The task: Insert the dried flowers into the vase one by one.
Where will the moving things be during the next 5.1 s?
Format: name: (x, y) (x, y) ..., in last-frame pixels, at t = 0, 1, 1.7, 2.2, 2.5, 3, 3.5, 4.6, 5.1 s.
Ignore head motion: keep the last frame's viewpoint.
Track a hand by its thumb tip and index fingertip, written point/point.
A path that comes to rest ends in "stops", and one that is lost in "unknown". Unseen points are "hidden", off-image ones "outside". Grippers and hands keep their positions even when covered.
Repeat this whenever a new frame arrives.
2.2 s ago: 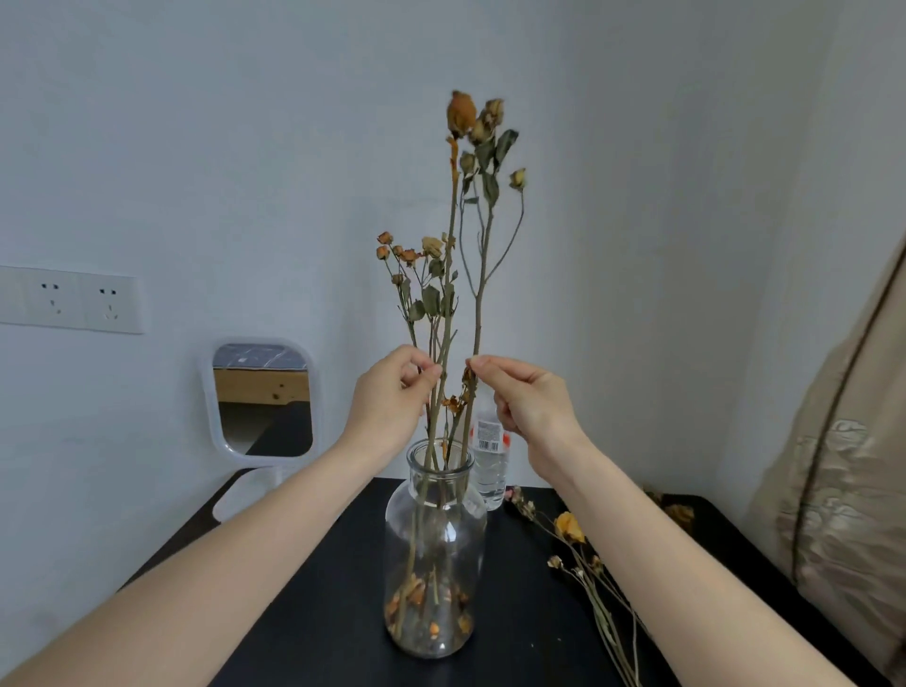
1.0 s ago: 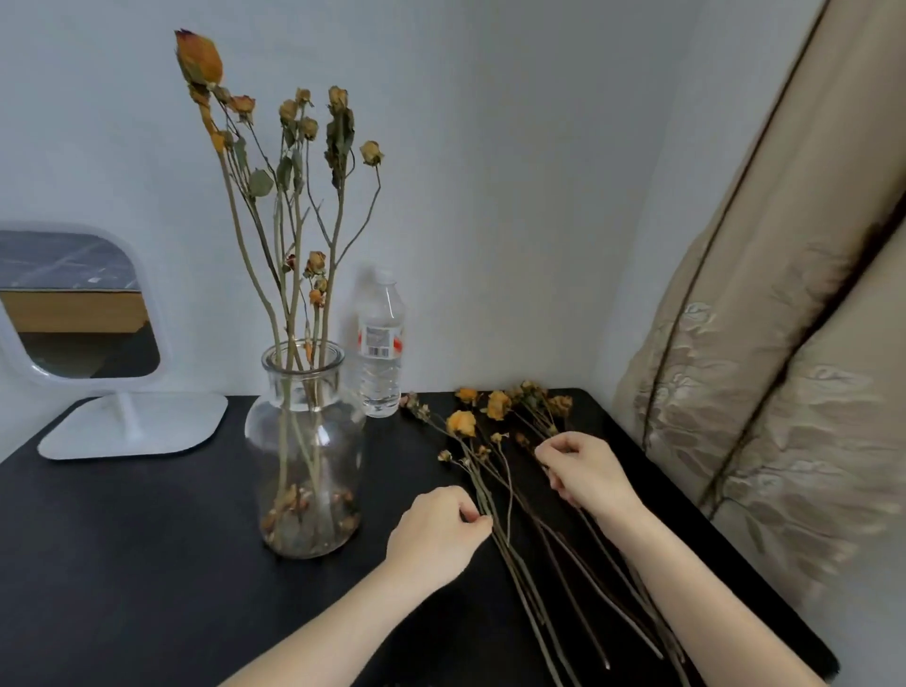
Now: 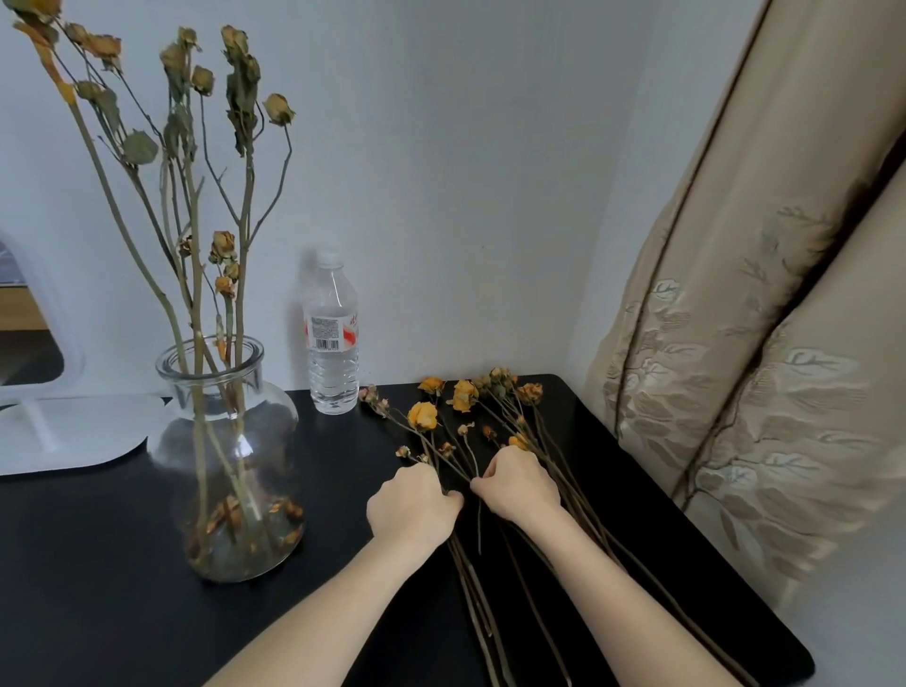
large dried yellow rose stem: (456, 545) (447, 536) (444, 535) (445, 544) (443, 545) (423, 553) (359, 510) (107, 135) (193, 331)
short dried pale yellow flower: (477, 479) (494, 464) (471, 454) (482, 458) (473, 469) (496, 463) (480, 435) (255, 175) (260, 223)
left hand: (454, 483)/(438, 500) (440, 472)/(424, 503) (438, 469)/(425, 488) (441, 480)/(429, 501) (440, 479)/(431, 497) (418, 477)/(404, 500) (396, 432)/(398, 457) (72, 87)/(125, 125) (192, 301)/(198, 307)
right hand: (474, 478)/(485, 490) (497, 461)/(498, 477) (465, 450)/(469, 475) (477, 450)/(477, 473) (462, 462)/(463, 474) (493, 458)/(493, 479) (474, 419)/(471, 437) (254, 187)/(245, 201) (252, 234)/(247, 247)

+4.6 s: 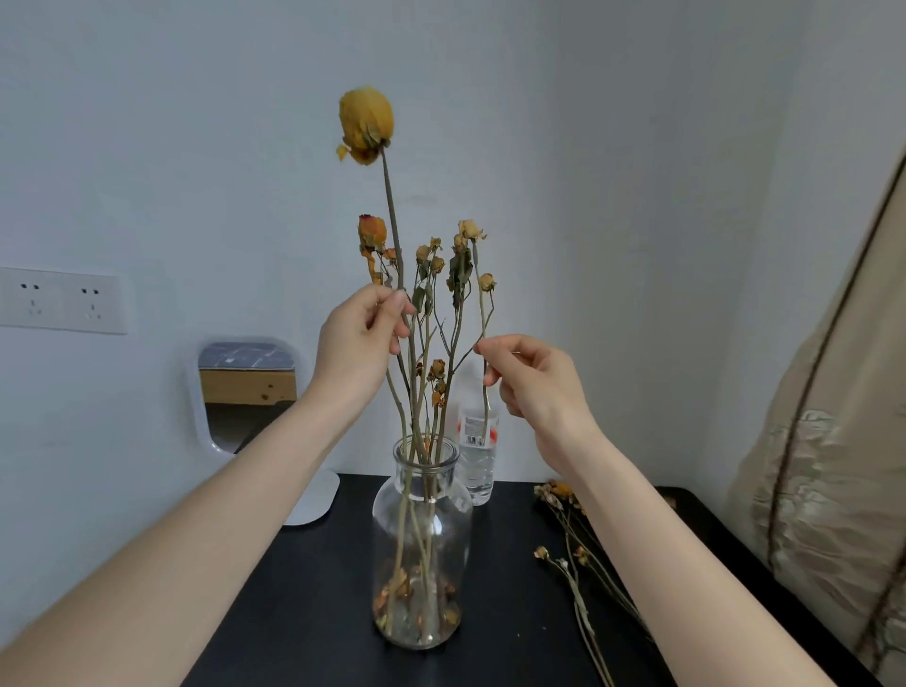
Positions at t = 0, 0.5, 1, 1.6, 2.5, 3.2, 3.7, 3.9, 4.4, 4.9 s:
large dried yellow rose stem: (403, 312) (415, 431) (416, 445) stops
short dried pale yellow flower: (483, 333) (471, 358) (470, 361) (446, 408) (420, 522) stops
long dried orange rose stem: (583, 623) (583, 623) (583, 623) (583, 623) (583, 623) (583, 623) (640, 656) (638, 649) (612, 628) (557, 620)
short dried pinkish bud stem: hidden hidden hidden hidden hidden (595, 645) (617, 642) (625, 634) (639, 621) (631, 608)
left hand: (394, 289)/(413, 305) (420, 410)/(419, 414) (466, 497)/(424, 451) (458, 491)/(442, 448) (440, 500)/(387, 450) (577, 642)/(572, 643) (570, 597)/(563, 617) (584, 596)/(566, 614) (559, 577)/(552, 599) (522, 555)/(516, 572)
right hand: (482, 340)/(475, 349) (469, 367)/(462, 375) (465, 370)/(458, 378) (445, 422)/(439, 425) (499, 473)/(497, 480) (578, 611)/(594, 615) (593, 609)/(603, 637) (607, 603)/(615, 630) (626, 604)/(633, 628) (622, 601)/(628, 628)

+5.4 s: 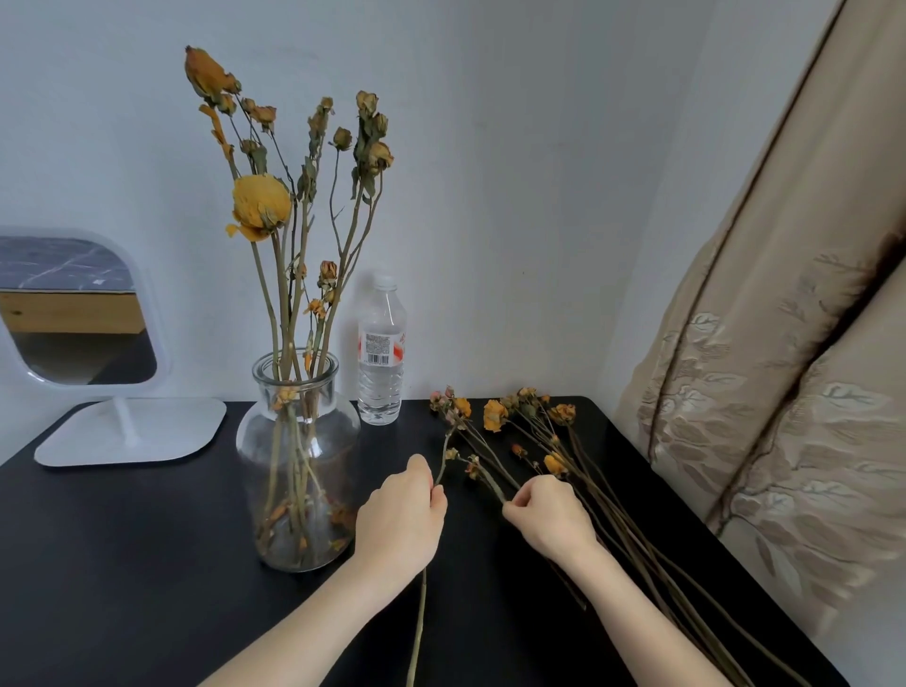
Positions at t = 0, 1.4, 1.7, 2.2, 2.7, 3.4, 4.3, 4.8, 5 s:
long dried orange rose stem: (426, 545) (415, 547) (410, 550) (408, 531) (415, 489) (242, 150) (290, 239) (299, 314) (310, 295)
short dried pinkish bud stem: (515, 514) (519, 516) (531, 505) (549, 513) (530, 464) (413, 249) (334, 219) (345, 217) (347, 217)
left hand: (438, 475)/(429, 487) (433, 473)/(425, 490) (425, 481)/(415, 501) (419, 471)/(409, 488) (430, 455)/(443, 472) (238, 159)/(259, 170) (282, 246)/(291, 257) (296, 321)/(291, 325) (282, 353)/(248, 329)
right hand: (505, 502)/(509, 518) (514, 507)/(521, 526) (518, 494)/(528, 519) (537, 499)/(553, 516) (518, 437)/(515, 455) (420, 242)/(415, 264) (346, 222)/(334, 237) (359, 221)/(346, 231) (360, 221)/(347, 230)

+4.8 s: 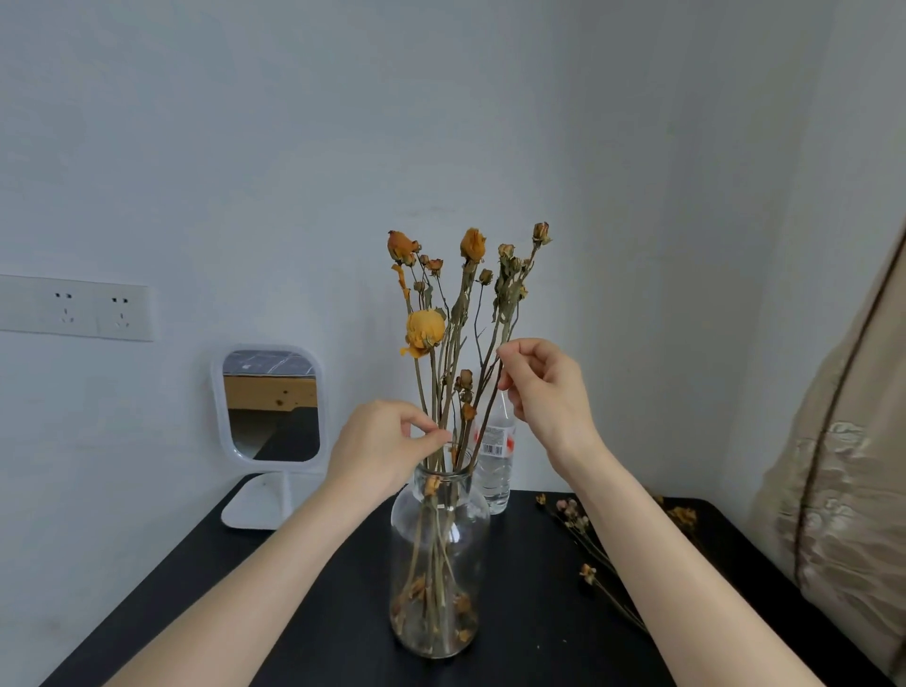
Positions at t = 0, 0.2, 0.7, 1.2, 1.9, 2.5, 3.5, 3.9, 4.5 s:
long dried orange rose stem: (447, 414) (458, 396) stops
short dried pinkish bud stem: (504, 347) (505, 347) (472, 405) (463, 457) hidden hidden hidden hidden hidden
dried small orange-red flower on forked stem: (630, 618) (630, 618) (630, 618) (630, 618) (630, 618) (630, 618) (712, 645) outside (616, 637)
dried pink rose cluster stem: (714, 671) (714, 671) (714, 671) (714, 671) (714, 671) (714, 671) (781, 651) (790, 653) (717, 563)
left hand: (448, 421)/(442, 423) (439, 448)/(412, 427) (486, 486)/(453, 447) (478, 491)/(450, 450) (501, 606)/(456, 571) (641, 629)/(647, 642) (674, 614)/(652, 628) (672, 623)/(662, 636) (610, 540)/(610, 570)
right hand: (505, 344)/(496, 352) (505, 343)/(495, 351) (468, 405)/(468, 410) (469, 441)/(474, 444) (583, 533)/(580, 540) (675, 644)/(691, 655) (709, 613)/(729, 643) (716, 615)/(735, 645) (664, 523)/(668, 538)

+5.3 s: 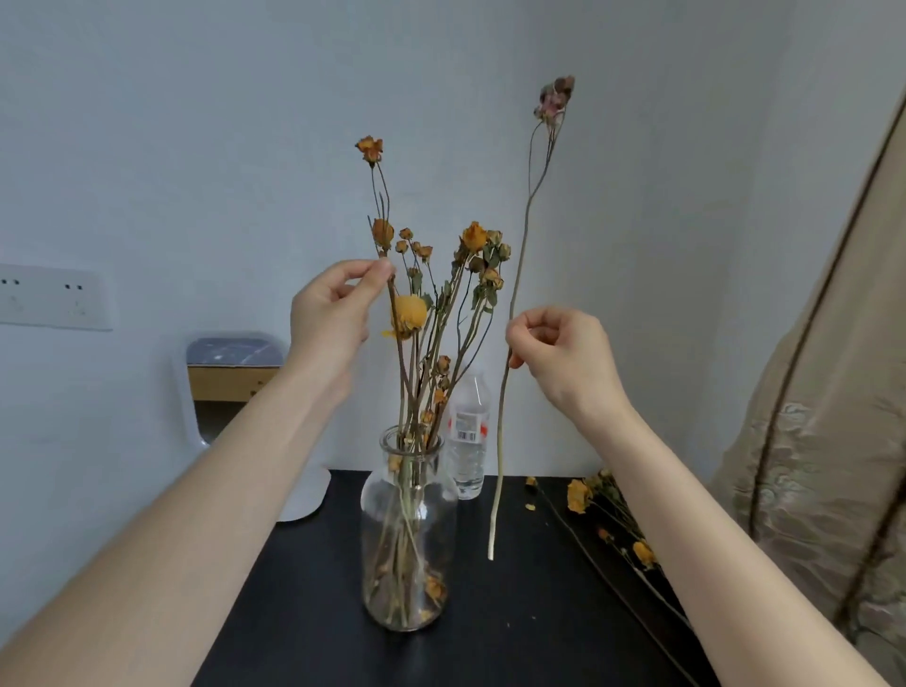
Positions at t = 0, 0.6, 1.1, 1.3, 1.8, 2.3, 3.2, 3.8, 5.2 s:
dried small orange-red flower on forked stem: (396, 319) (402, 375) (407, 467) stops
dried pink rose cluster stem: (512, 319) (496, 346) (492, 337) (504, 287) (506, 250) (471, 307) (435, 398) stops
long thin dried stem with tiny orange flower: (606, 578) (606, 578) (606, 578) (606, 578) (606, 578) (606, 578) hidden hidden (636, 634)
left hand: (387, 256)/(392, 261) (403, 328)/(406, 333) (412, 417)/(413, 416) (414, 436)/(381, 405) (445, 464)/(408, 437) (445, 466)/(413, 439) (446, 468)/(419, 442) (435, 475)/(384, 436) (607, 575)/(605, 591)
right hand: (507, 327)/(501, 336) (494, 349)/(488, 360) (490, 347)/(484, 356) (500, 308)/(490, 317) (498, 270)/(491, 278) (450, 362)/(448, 370) (426, 423)/(428, 430) (468, 473)/(466, 479) (696, 584)/(705, 592)

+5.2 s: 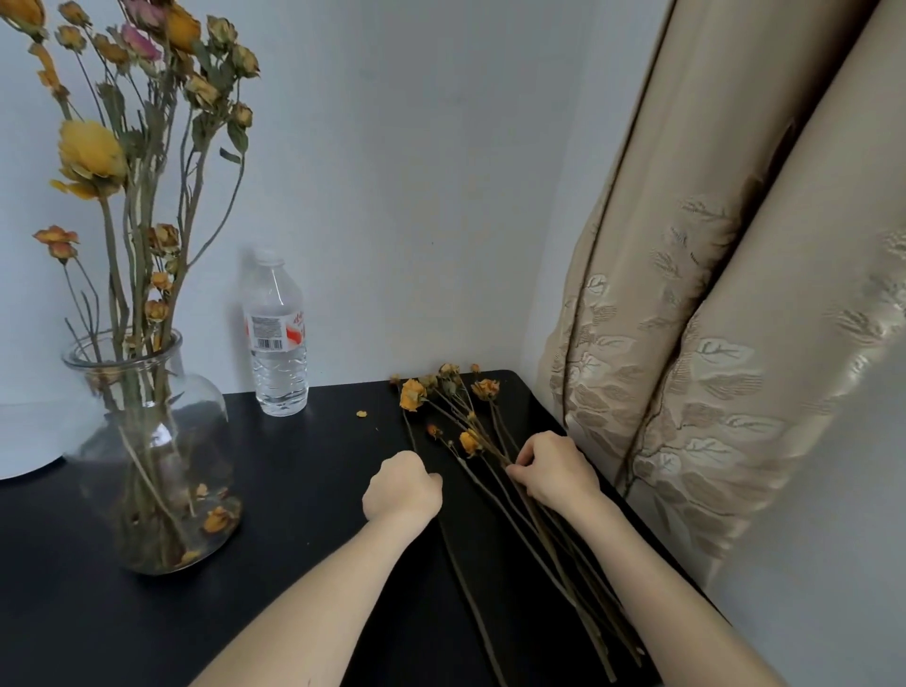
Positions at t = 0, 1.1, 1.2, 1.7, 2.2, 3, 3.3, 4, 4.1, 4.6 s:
long thin dried stem with tiny orange flower: (440, 524) (389, 519) (384, 512) (346, 452) (123, 261) outside (45, 140) (112, 286) (107, 280) (107, 280)
dried forked twig with single small bud: (521, 489) (511, 467) (508, 458) (457, 395) (322, 283) (228, 213) (229, 232) (210, 256) (215, 220) (240, 98)
left hand: (427, 471)/(422, 486) (384, 479)/(375, 499) (381, 473)/(371, 500) (352, 419)/(353, 434) (133, 253)/(144, 271) outside (54, 177)/(67, 196) (109, 325)/(118, 339) (54, 304)/(53, 322) (203, 381)/(111, 312)
right hand: (508, 464)/(516, 469) (499, 442)/(505, 462) (493, 426)/(495, 446) (441, 319)/(433, 336) (346, 204)/(320, 221) (261, 128)/(227, 145) (253, 151)/(224, 169) (242, 172)/(213, 185) (253, 164)/(218, 177) (292, 55)/(247, 72)

